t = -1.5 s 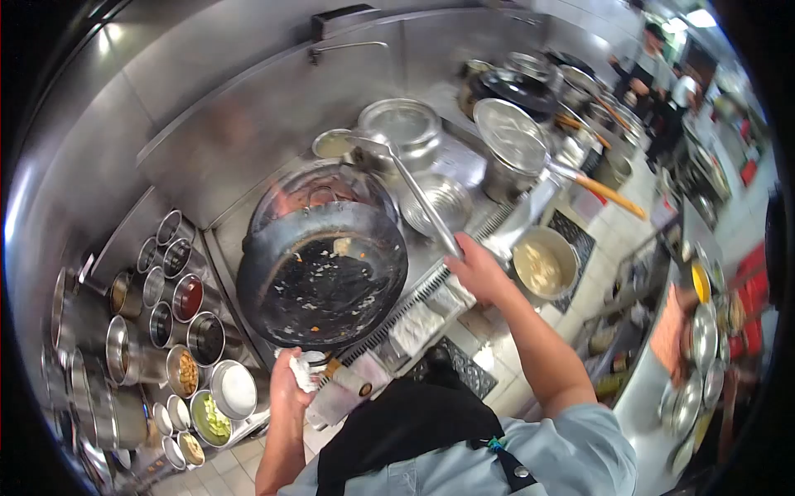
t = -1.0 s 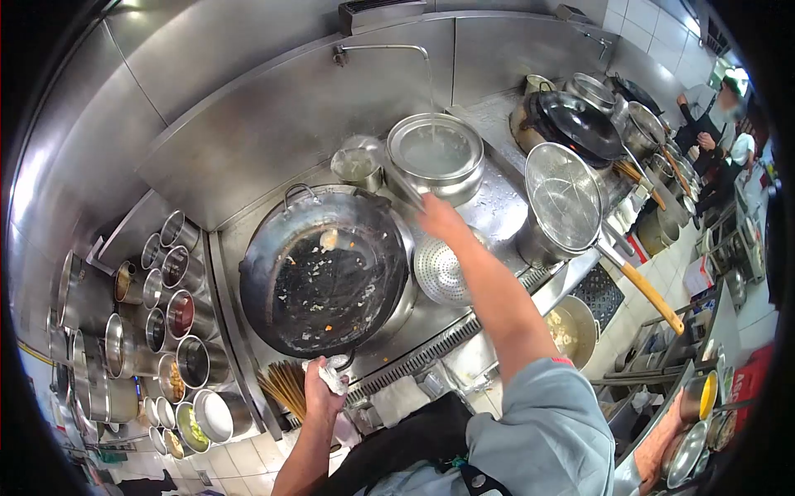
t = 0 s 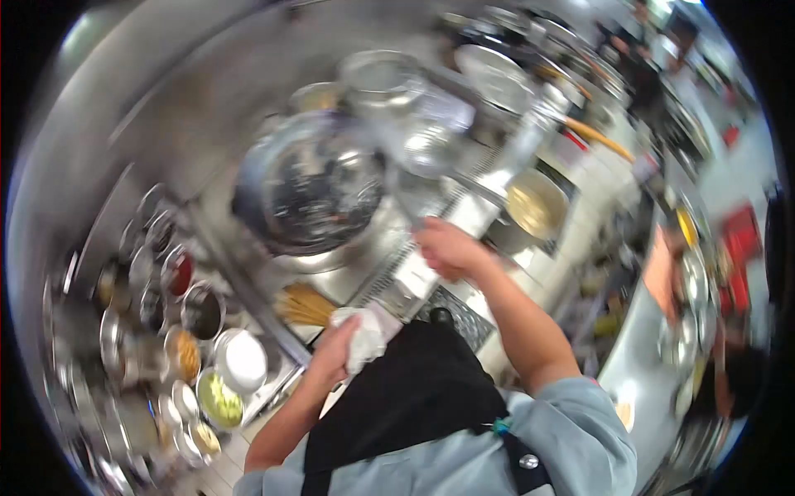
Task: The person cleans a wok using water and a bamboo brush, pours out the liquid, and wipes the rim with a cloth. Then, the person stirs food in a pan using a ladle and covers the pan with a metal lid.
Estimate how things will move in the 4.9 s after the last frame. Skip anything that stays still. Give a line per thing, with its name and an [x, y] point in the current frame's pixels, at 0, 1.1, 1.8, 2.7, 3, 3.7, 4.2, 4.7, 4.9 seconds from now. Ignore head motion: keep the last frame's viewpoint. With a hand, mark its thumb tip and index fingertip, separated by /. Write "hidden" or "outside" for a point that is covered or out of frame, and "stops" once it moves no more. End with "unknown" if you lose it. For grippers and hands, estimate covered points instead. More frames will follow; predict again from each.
long metal ladle: [395, 192] [402, 221] [402, 221] [402, 221] [402, 221] [402, 221] [383, 213] [407, 101] [404, 94]
white cloth: [361, 337] [480, 391] [401, 417] [404, 419] [413, 421] [487, 409] [362, 382] [338, 386] [359, 347]
white bowl of food: [625, 414] [640, 434] [575, 421] [494, 468] [491, 481] hidden hidden hidden hidden
left hand: [355, 316]/[365, 315] [490, 373]/[491, 380] [410, 409]/[408, 399] [413, 418]/[405, 408] [425, 421]/[414, 408] [495, 412]/[487, 397] [372, 379]/[360, 367] [317, 375]/[322, 366] [325, 340]/[343, 326]
right hand: [416, 236]/[409, 228] [607, 444]/[604, 439] [546, 411]/[543, 403] [468, 478]/[469, 476] [470, 492]/[470, 489] [507, 407]/[509, 397] [446, 275]/[452, 254] [420, 145]/[426, 152] [407, 103]/[411, 108]

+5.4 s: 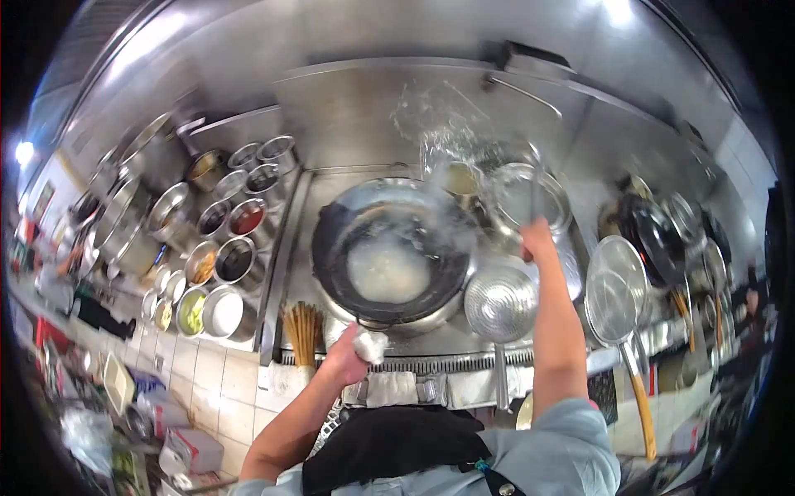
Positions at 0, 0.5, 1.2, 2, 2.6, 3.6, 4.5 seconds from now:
long metal ladle: [535, 192] [516, 226] [364, 322] [448, 400] stops
bamboo wok brush: [303, 341] [303, 341] [303, 341] [303, 341] [347, 286] [378, 291] [418, 244]
white cloth: [370, 346] [381, 327] [251, 412] [278, 380] [280, 370] stops
left hand: [357, 323]/[375, 324] [375, 312]/[371, 313] [243, 394]/[253, 400] [276, 368]/[275, 363] [285, 373]/[275, 358] [288, 369]/[281, 363] [286, 370]/[279, 365]
right hand: [525, 231]/[523, 234] [548, 263]/[535, 263] [401, 348]/[385, 353] [369, 397]/[389, 378] [360, 333]/[371, 300] [387, 300]/[393, 288] [435, 267]/[432, 246]

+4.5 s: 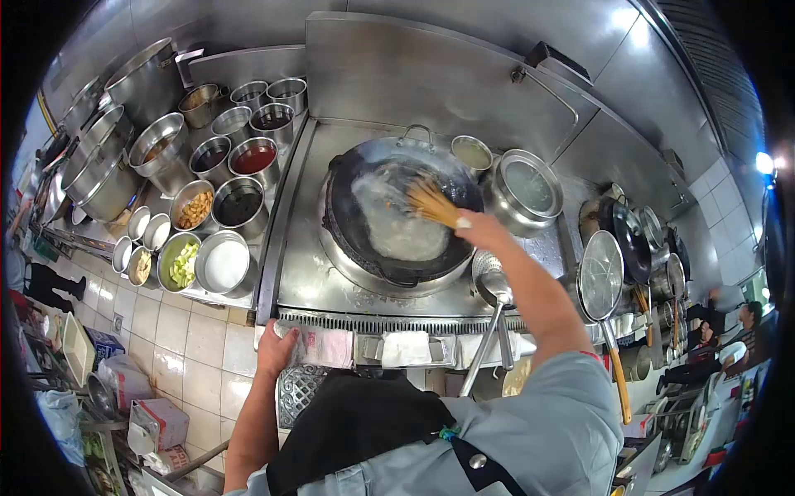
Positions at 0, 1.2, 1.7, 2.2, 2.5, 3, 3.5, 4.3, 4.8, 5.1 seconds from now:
bamboo wok brush: [439, 207] [402, 212] [424, 181] [393, 190] [392, 186] [368, 206] [395, 176] [459, 243] [438, 197] [397, 199]
right hand: [460, 230]/[457, 210] [417, 234]/[423, 231] [427, 201]/[430, 196] [410, 223]/[416, 213] [400, 215]/[407, 207] [387, 239]/[394, 227] [400, 202]/[407, 197] [480, 258]/[482, 246] [462, 216]/[462, 201] [423, 225]/[424, 210]

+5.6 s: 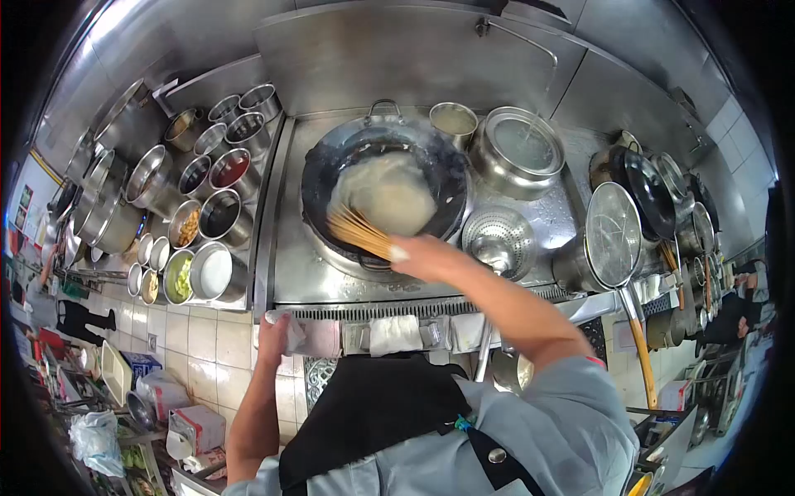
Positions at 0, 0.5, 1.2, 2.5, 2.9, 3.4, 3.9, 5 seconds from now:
black wok: [384, 188] [383, 188] [347, 214] [376, 197] [383, 194] stops
long metal ladle: [486, 332] [486, 332] [486, 332] [486, 332] [486, 332] [486, 332] [494, 314] [567, 151]
bamboo wok brush: [366, 237] [481, 134] [473, 207] [471, 200] [381, 225] [290, 291] stops
white cloth: [286, 329] [378, 272] [299, 295] [322, 279] [348, 278] [273, 328] [278, 332] [326, 300]
left hand: [286, 314]/[286, 312] [373, 256]/[376, 252] [302, 286]/[300, 274] [328, 268]/[323, 254] [341, 258]/[333, 264] [269, 311]/[274, 307] [268, 311]/[276, 311] [299, 283]/[322, 280]
right hand: [398, 265]/[394, 244] [510, 181]/[520, 153] [496, 259]/[502, 239] [481, 237]/[489, 223] [413, 273]/[413, 246] [312, 342]/[310, 318] [470, 368]/[482, 365] [544, 169]/[547, 174]

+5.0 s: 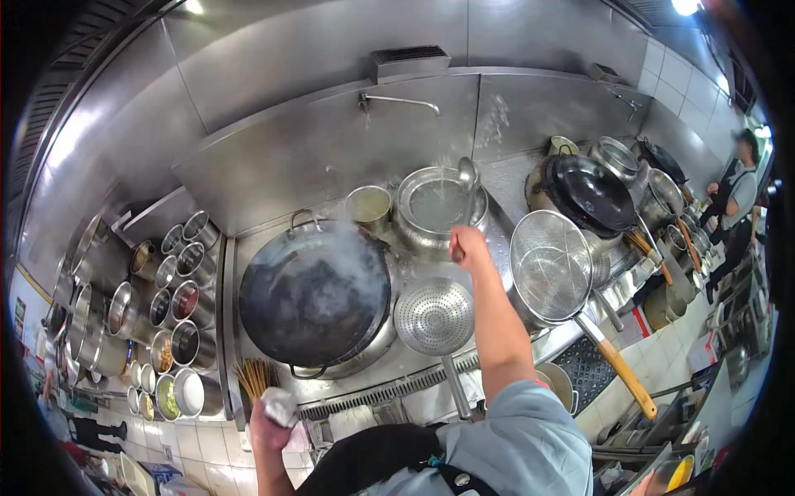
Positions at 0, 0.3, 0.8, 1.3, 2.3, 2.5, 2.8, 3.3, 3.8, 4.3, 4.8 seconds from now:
long metal ladle: [468, 205] [441, 205] [457, 224] [421, 283] [436, 242] [429, 260] [464, 347] stops
bamboo wok brush: [257, 382] [257, 382] [257, 382] [257, 382] [257, 382] [257, 382] [257, 382] [261, 387] [313, 330] [282, 316] [293, 273]
white cloth: [281, 407] [306, 388] [315, 378] [320, 376] [248, 440] [254, 434] stops
left hand: [254, 396]/[273, 391] [282, 370]/[304, 369] [303, 364]/[307, 361] [305, 362]/[310, 361] [237, 428]/[240, 425] [251, 421]/[249, 417] stops
right hand: [452, 230]/[455, 236] [431, 209]/[436, 211] [446, 241]/[448, 242] [439, 323]/[417, 322] [449, 279]/[434, 279] [440, 339]/[425, 332] [440, 425]/[449, 407] [262, 436]/[266, 405] [309, 353]/[314, 332] [285, 335]/[294, 327] [290, 297]/[297, 294]

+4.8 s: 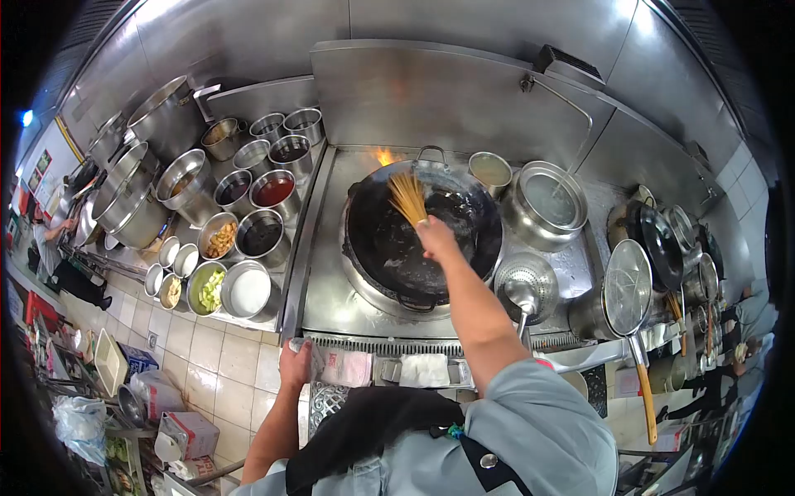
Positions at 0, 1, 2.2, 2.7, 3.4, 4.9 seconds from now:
bamboo wok brush: [411, 203] [407, 271] [451, 203] [396, 216] [389, 226] [391, 211]
right hand: [418, 224]/[421, 224] [433, 298]/[435, 284] [466, 223]/[469, 212] [400, 244]/[408, 235] [400, 263]/[411, 241] [398, 242]/[405, 226]

